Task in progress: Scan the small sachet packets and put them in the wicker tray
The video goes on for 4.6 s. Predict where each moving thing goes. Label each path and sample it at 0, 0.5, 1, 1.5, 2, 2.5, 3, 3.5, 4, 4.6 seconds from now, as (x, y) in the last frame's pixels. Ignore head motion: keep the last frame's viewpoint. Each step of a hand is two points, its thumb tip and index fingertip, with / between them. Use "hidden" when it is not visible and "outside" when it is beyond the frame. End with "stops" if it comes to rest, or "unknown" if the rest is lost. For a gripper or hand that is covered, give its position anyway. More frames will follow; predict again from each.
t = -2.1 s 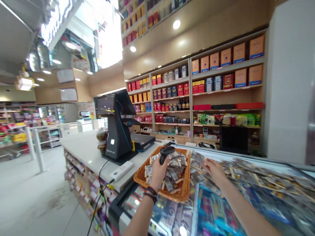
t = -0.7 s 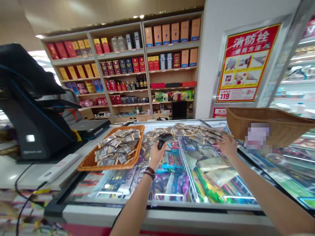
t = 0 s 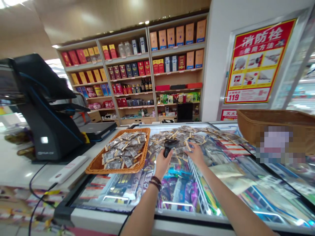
black handheld barcode scanner: (170, 145) (171, 144) (171, 145) (165, 141) (116, 133) (135, 134) (155, 135) (172, 147) (175, 148) (178, 150)
small clear sachet with tan ends: (188, 147) (187, 145) (186, 144) (183, 141) (143, 131) (133, 139) hidden hidden hidden hidden
small clear sachet with tan ends: hidden hidden hidden hidden hidden hidden hidden (189, 150) (194, 141) (194, 139)
left hand: (173, 149)/(170, 154) (173, 150)/(170, 155) (174, 150)/(170, 156) (167, 146)/(165, 152) (119, 137)/(119, 142) unknown
right hand: (185, 150)/(187, 144) (189, 147)/(194, 147) (190, 147)/(195, 147) (186, 144)/(191, 144) (145, 132)/(150, 132) (138, 136)/(138, 134) (192, 140)/(193, 141) (185, 152)/(190, 147) (198, 141)/(201, 146) (199, 142)/(200, 146)

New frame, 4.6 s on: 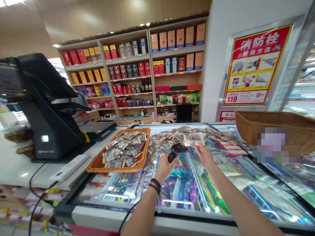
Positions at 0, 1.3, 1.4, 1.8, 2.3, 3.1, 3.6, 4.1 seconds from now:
black handheld barcode scanner: (178, 149) (112, 137) (111, 139) (143, 136) (168, 145) (173, 148) (173, 148) (176, 151)
small clear sachet with tan ends: (193, 140) (134, 136) (130, 136) hidden hidden hidden hidden hidden
small clear sachet with tan ends: hidden hidden hidden hidden (180, 151) (184, 145) (186, 141) (188, 143)
left hand: (179, 157)/(176, 160) (114, 142)/(114, 145) (114, 143)/(113, 146) (144, 142)/(143, 147) (170, 150)/(168, 155) (173, 155)/(172, 157) (174, 155)/(172, 157) (176, 158)/(174, 160)

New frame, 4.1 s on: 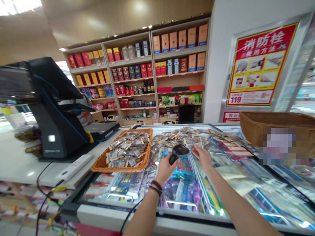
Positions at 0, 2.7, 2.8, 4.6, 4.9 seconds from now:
black handheld barcode scanner: (179, 151) (173, 144) (175, 145) (162, 138) (131, 132)
small clear sachet with tan ends: hidden (200, 139) (198, 138) (187, 142) (161, 134)
left hand: (179, 159)/(177, 161) (175, 150)/(173, 154) (176, 150)/(174, 154) (164, 143)/(163, 147) (134, 137)/(134, 142)
right hand: (192, 143)/(195, 148) (199, 139)/(204, 137) (197, 140)/(204, 136) (192, 141)/(194, 144) (165, 131)/(167, 134)

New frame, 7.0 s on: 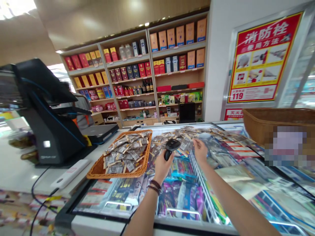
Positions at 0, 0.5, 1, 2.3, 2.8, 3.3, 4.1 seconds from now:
small clear sachet with tan ends: hidden hidden hidden hidden (195, 141) (190, 142) (186, 142)
right hand: (194, 139)/(192, 140) (188, 141)/(186, 141) (190, 141)/(189, 142) (170, 144)/(168, 145) (200, 144)/(202, 146) (194, 145)/(194, 146) (190, 148)/(191, 150)

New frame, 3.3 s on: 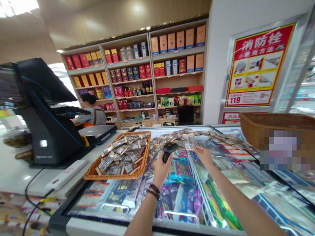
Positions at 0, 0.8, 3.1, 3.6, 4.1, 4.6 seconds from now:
black handheld barcode scanner: (170, 148) (170, 147) (160, 141) (167, 149) (170, 148) (171, 150)
small clear sachet with tan ends: hidden hidden hidden (186, 143) (184, 143) (183, 154)
left hand: (173, 154)/(170, 158) (172, 153)/(170, 159) (164, 144)/(161, 152) (169, 154)/(167, 159) (171, 155)/(169, 158) (173, 157)/(170, 161)
right hand: (193, 147)/(192, 148) (189, 151)/(190, 152) (193, 145)/(192, 145) (183, 144)/(188, 146) (190, 143)/(190, 145) (187, 146)/(187, 147)

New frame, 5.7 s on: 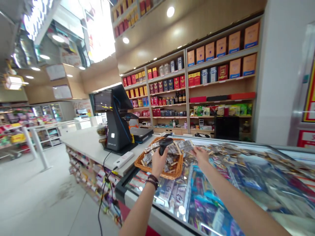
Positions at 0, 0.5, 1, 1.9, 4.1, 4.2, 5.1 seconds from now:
black handheld barcode scanner: (165, 143) (157, 151) (204, 159) (203, 159) (160, 150) (170, 150) (197, 157)
small clear sachet with tan ends: (186, 146) (170, 163) stops
small clear sachet with tan ends: hidden hidden (235, 162) (220, 161) hidden hidden hidden
left hand: (168, 147)/(166, 153) (163, 156)/(161, 162) (207, 164)/(204, 170) (206, 165)/(203, 169) (163, 156)/(160, 163) (174, 154)/(171, 162) (201, 162)/(198, 168)
right hand: (192, 144)/(195, 148) (199, 154)/(198, 154) (232, 163)/(237, 169) (223, 166)/(226, 168) (205, 160)/(203, 159) (215, 161)/(213, 162) (220, 167)/(223, 163)

